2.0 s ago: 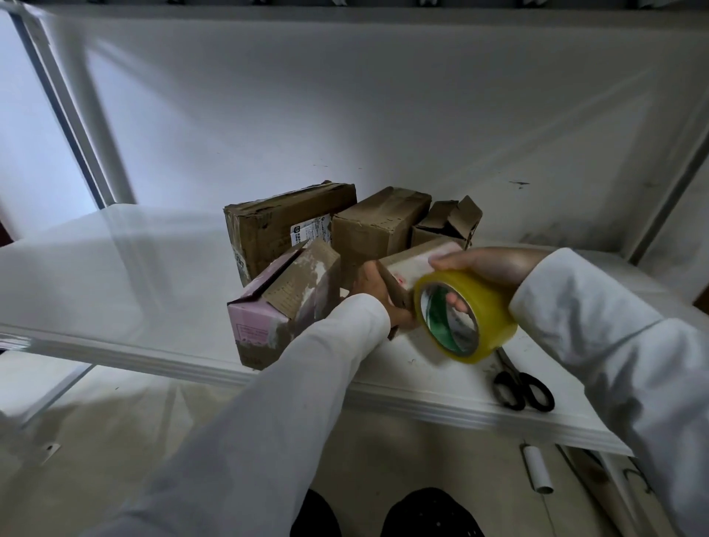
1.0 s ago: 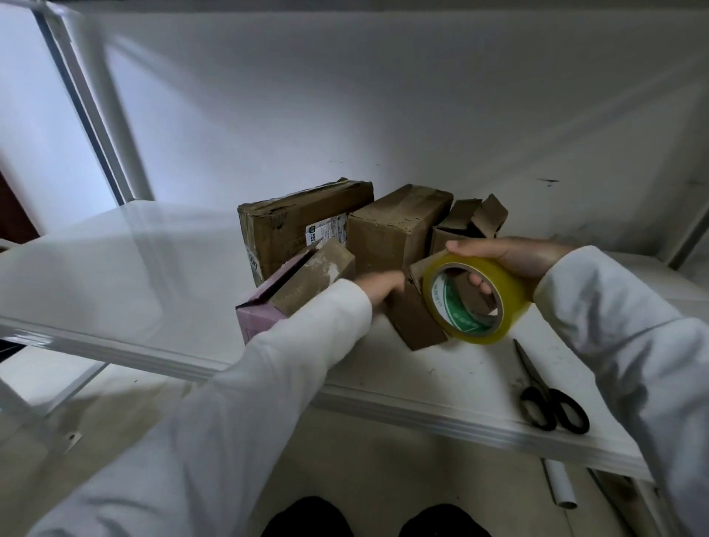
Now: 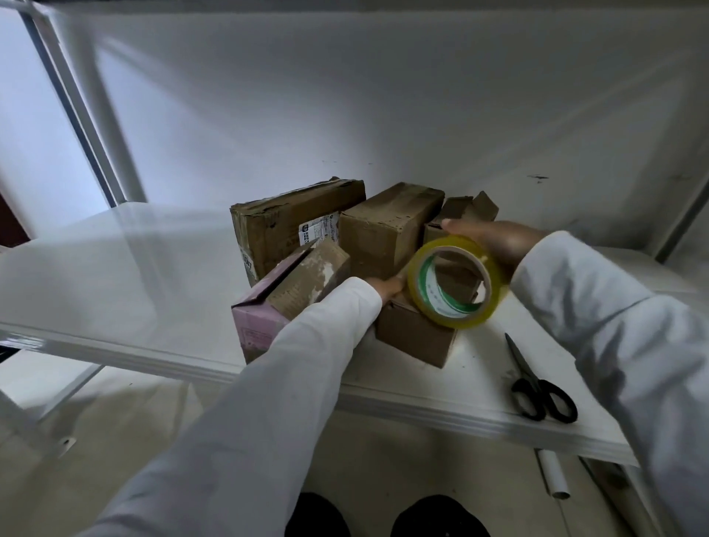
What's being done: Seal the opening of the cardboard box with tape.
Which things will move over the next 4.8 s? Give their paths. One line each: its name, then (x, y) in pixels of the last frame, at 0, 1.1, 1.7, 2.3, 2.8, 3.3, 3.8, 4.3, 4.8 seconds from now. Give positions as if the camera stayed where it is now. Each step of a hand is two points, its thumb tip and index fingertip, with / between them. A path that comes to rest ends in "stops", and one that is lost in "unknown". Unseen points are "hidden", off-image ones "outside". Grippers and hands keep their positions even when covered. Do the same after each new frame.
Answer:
small brown cardboard box with red and white label: (421, 323) (425, 308) (427, 308) (432, 326) (431, 314) stops
yellow roll of packing tape: (456, 281) (505, 341) (507, 345) (510, 331) (520, 333) (518, 332) (521, 333) (529, 321) (529, 321)
black-handled scissors: (536, 385) (536, 385) (536, 385) (536, 385) (536, 385) (536, 385) (536, 385) (536, 385) (572, 372)
left hand: (410, 272)/(390, 281) (399, 262)/(375, 281) (425, 275)/(377, 284) (469, 263)/(465, 257) (470, 283)/(468, 273) (488, 302)/(466, 274) (490, 305)/(464, 275) (492, 307)/(465, 277) (489, 301)/(457, 276)
right hand: (434, 218)/(441, 247) (473, 285)/(491, 312) (480, 285)/(494, 312) (477, 270)/(483, 287) (468, 284)/(485, 302) (475, 277)/(492, 299) (486, 280)/(496, 299) (575, 381)/(588, 394) (573, 373)/(578, 364)

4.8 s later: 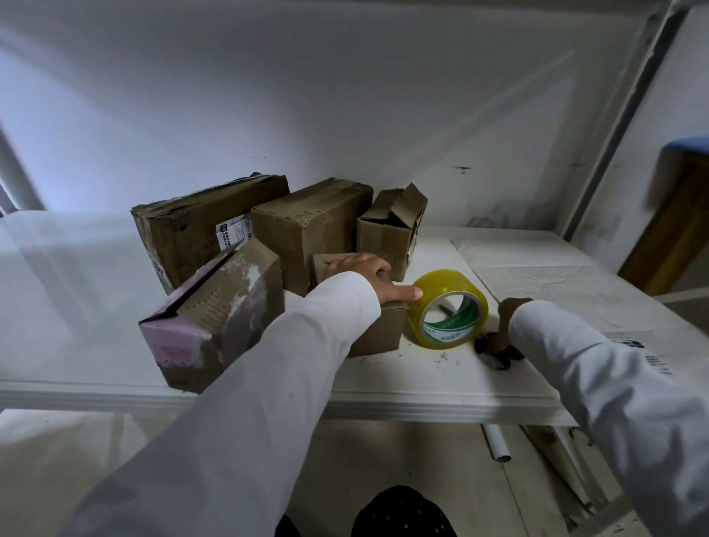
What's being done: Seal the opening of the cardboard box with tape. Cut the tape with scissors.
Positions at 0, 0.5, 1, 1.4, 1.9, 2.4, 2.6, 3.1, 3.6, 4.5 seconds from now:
black-handled scissors: (495, 348) (495, 256) (472, 292) (467, 355) (426, 326) (422, 331) (422, 327) (420, 329) (429, 339) (420, 324)
left hand: (419, 289)/(390, 267) (418, 290)/(388, 267) (418, 290)/(388, 268) (418, 291)/(388, 267) (418, 290)/(389, 267) (419, 277)/(390, 272) (416, 279)/(390, 275) (389, 249)/(373, 257) (396, 250)/(379, 261) (378, 279)/(381, 268)
right hand: (496, 348)/(501, 339) (494, 271)/(503, 283) (512, 303)/(471, 333) (485, 373)/(470, 395) (434, 319)/(409, 371) (427, 316)/(406, 366) (412, 302)/(407, 363) (401, 305)/(405, 358) (398, 318)/(415, 349) (410, 293)/(408, 355)

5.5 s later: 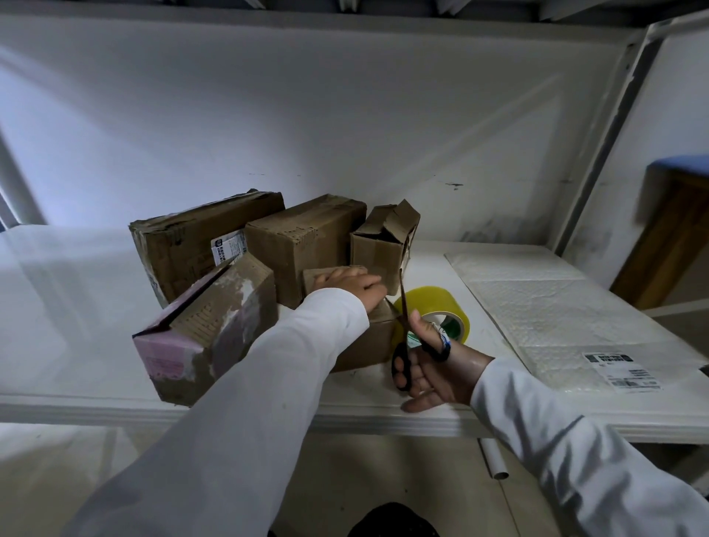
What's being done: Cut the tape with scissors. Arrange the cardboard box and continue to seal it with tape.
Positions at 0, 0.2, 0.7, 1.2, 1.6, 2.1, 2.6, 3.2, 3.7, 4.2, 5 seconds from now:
yellow roll of packing tape: (432, 319) (432, 319) (432, 319) (440, 320) (445, 321) (452, 321) (443, 323) (437, 310) (442, 341) stops
black-handled scissors: (412, 339) (451, 314) (469, 312) (471, 305) (481, 306) (525, 279) (503, 341) (525, 343) (545, 344) stops
left hand: (377, 283)/(378, 273) (389, 292)/(379, 274) (403, 304)/(391, 274) (455, 294)/(443, 281) (463, 278)/(460, 284) (465, 285)/(447, 280) (425, 279)/(423, 276) (411, 246)/(413, 249) (371, 260)/(327, 241) (390, 308)/(364, 277) (371, 326)/(373, 293)
right hand: (404, 305)/(396, 370) (449, 281)/(429, 342) (460, 283)/(442, 347) (462, 278)/(441, 338) (471, 278)/(446, 337) (493, 270)/(489, 308) (494, 318)/(521, 321) (423, 251)/(411, 257) (437, 281)/(430, 295) (436, 280)/(427, 295) (443, 279)/(434, 298)

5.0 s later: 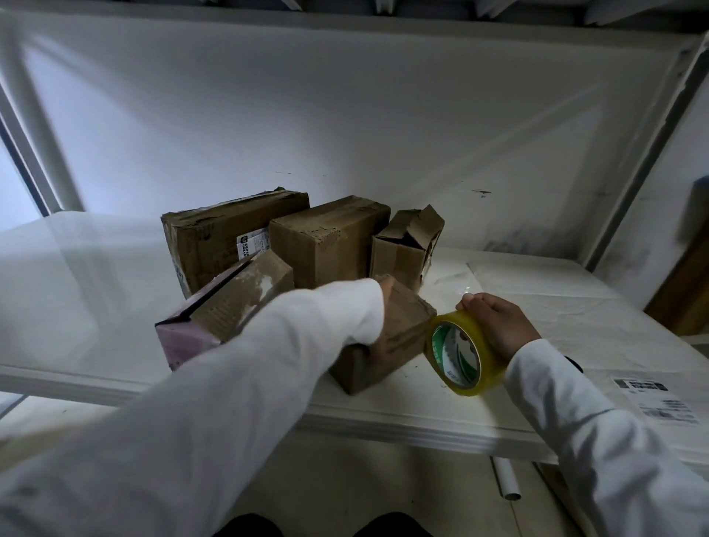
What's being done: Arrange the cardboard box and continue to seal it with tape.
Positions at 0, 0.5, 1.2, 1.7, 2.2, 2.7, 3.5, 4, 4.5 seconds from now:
small brown cardboard box with red and white label: (383, 335) (370, 345) (356, 356) (376, 341) (391, 330) (391, 330) (391, 330) (391, 330) (394, 323)
yellow roll of packing tape: (462, 352) (467, 350) (460, 351) (461, 351) (486, 359) (464, 355) (477, 363) (467, 373) (460, 374)
left hand: (388, 332)/(392, 298) (375, 353)/(386, 290) (402, 308)/(343, 259) (411, 300)/(351, 266) (448, 269)/(430, 284) (403, 278)/(394, 302) (375, 298)/(363, 307) (346, 307)/(329, 243) (417, 295)/(409, 276)
right hand: (465, 289)/(455, 308) (469, 289)/(457, 308) (457, 289)/(450, 309) (458, 288)/(449, 309) (455, 292)/(454, 311) (417, 298)/(427, 308) (405, 312)/(427, 317) (400, 314)/(419, 332) (411, 309)/(419, 322)

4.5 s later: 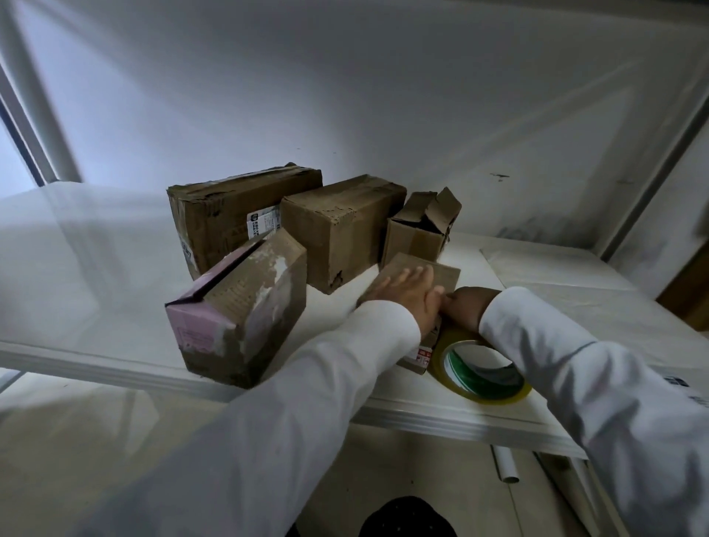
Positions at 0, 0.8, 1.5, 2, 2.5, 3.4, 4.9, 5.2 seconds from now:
left hand: (438, 282)/(427, 261) (421, 288)/(415, 262) (430, 278)/(421, 261) (406, 283)/(382, 259) (397, 283)/(371, 238) (401, 282)/(401, 205) (429, 301)/(427, 241) (381, 287)/(375, 245)
right hand: (431, 295)/(437, 309) (422, 287)/(426, 302) (426, 284)/(429, 288) (419, 282)/(439, 299) (425, 279)/(441, 301) (424, 279)/(437, 300) (425, 287)/(426, 302) (425, 275)/(441, 296)

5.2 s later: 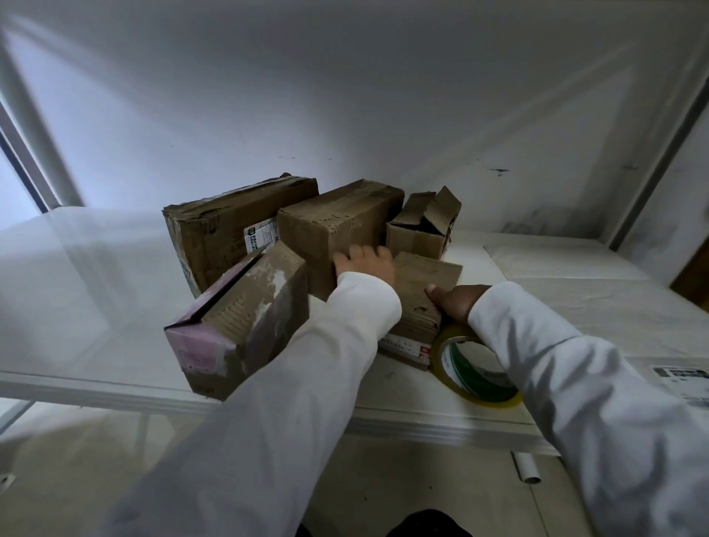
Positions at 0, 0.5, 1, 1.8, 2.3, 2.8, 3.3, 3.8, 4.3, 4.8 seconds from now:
small brown cardboard box with red and white label: (419, 309) (411, 311) (387, 309) (400, 300) (377, 284) (385, 279) (389, 278) (393, 274) (398, 333) (400, 334)
yellow roll of packing tape: (479, 364) (488, 360) (429, 271) (380, 248) (421, 283) (440, 319) (425, 338) (408, 338) (401, 280) (409, 291)
left hand: (383, 294)/(375, 250) (382, 276)/(355, 291) (347, 260)/(350, 265) (399, 304)/(339, 250) (395, 302)/(335, 246) (393, 294)/(331, 252) (380, 310)/(334, 248) (396, 283)/(359, 243) (359, 280)/(358, 295) (365, 280)/(355, 296)
right hand: (427, 278)/(445, 298) (454, 316)/(495, 332) (417, 238)/(414, 259) (370, 192)/(362, 238) (386, 230)/(399, 268) (392, 272)/(413, 290) (385, 289)/(407, 289) (398, 289)/(395, 307) (400, 236)/(399, 272) (377, 226)/(396, 264)

